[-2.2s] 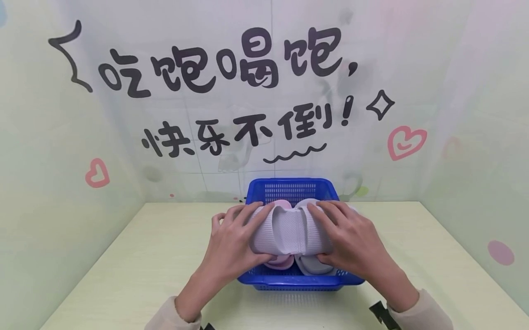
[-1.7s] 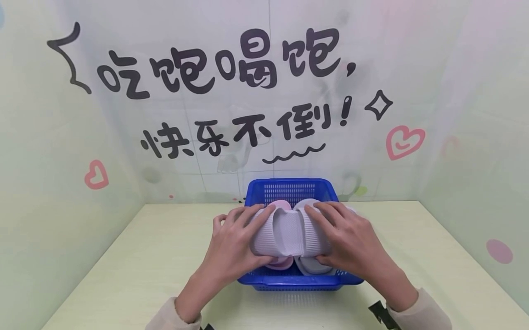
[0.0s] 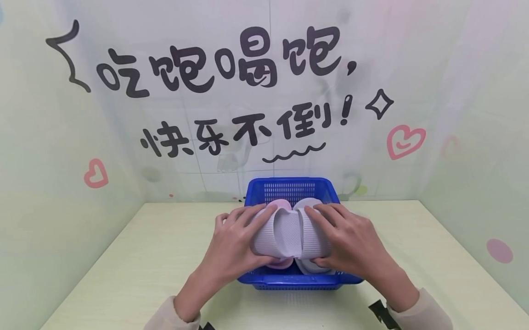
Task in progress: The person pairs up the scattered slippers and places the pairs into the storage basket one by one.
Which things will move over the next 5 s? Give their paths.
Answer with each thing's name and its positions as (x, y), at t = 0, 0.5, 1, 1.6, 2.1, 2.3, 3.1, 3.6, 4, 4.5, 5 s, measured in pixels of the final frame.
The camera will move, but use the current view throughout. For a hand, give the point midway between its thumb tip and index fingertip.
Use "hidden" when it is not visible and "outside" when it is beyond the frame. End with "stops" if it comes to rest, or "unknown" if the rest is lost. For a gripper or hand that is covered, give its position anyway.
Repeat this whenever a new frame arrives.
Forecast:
right hand: (302, 235) (301, 235) (301, 235) (300, 236) (300, 236) (300, 235) (299, 235) (298, 235) (293, 242) (293, 246) (292, 248)

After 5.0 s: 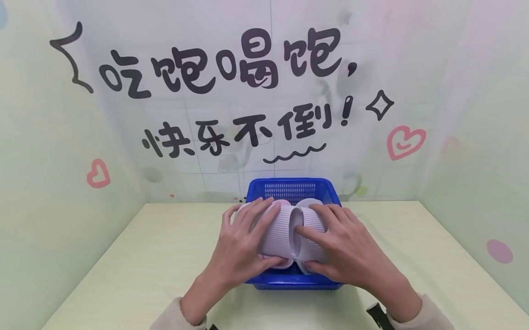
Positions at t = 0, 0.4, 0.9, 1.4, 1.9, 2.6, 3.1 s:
pair of lavender ribbed slippers: (290, 231) (292, 226) (299, 212) (292, 200) (285, 216) (271, 233) (272, 233)
left hand: (277, 234) (272, 228) (247, 206) (241, 217) stops
right hand: (293, 249) (296, 243) (307, 232) (302, 211) (275, 201) (271, 215) (311, 186)

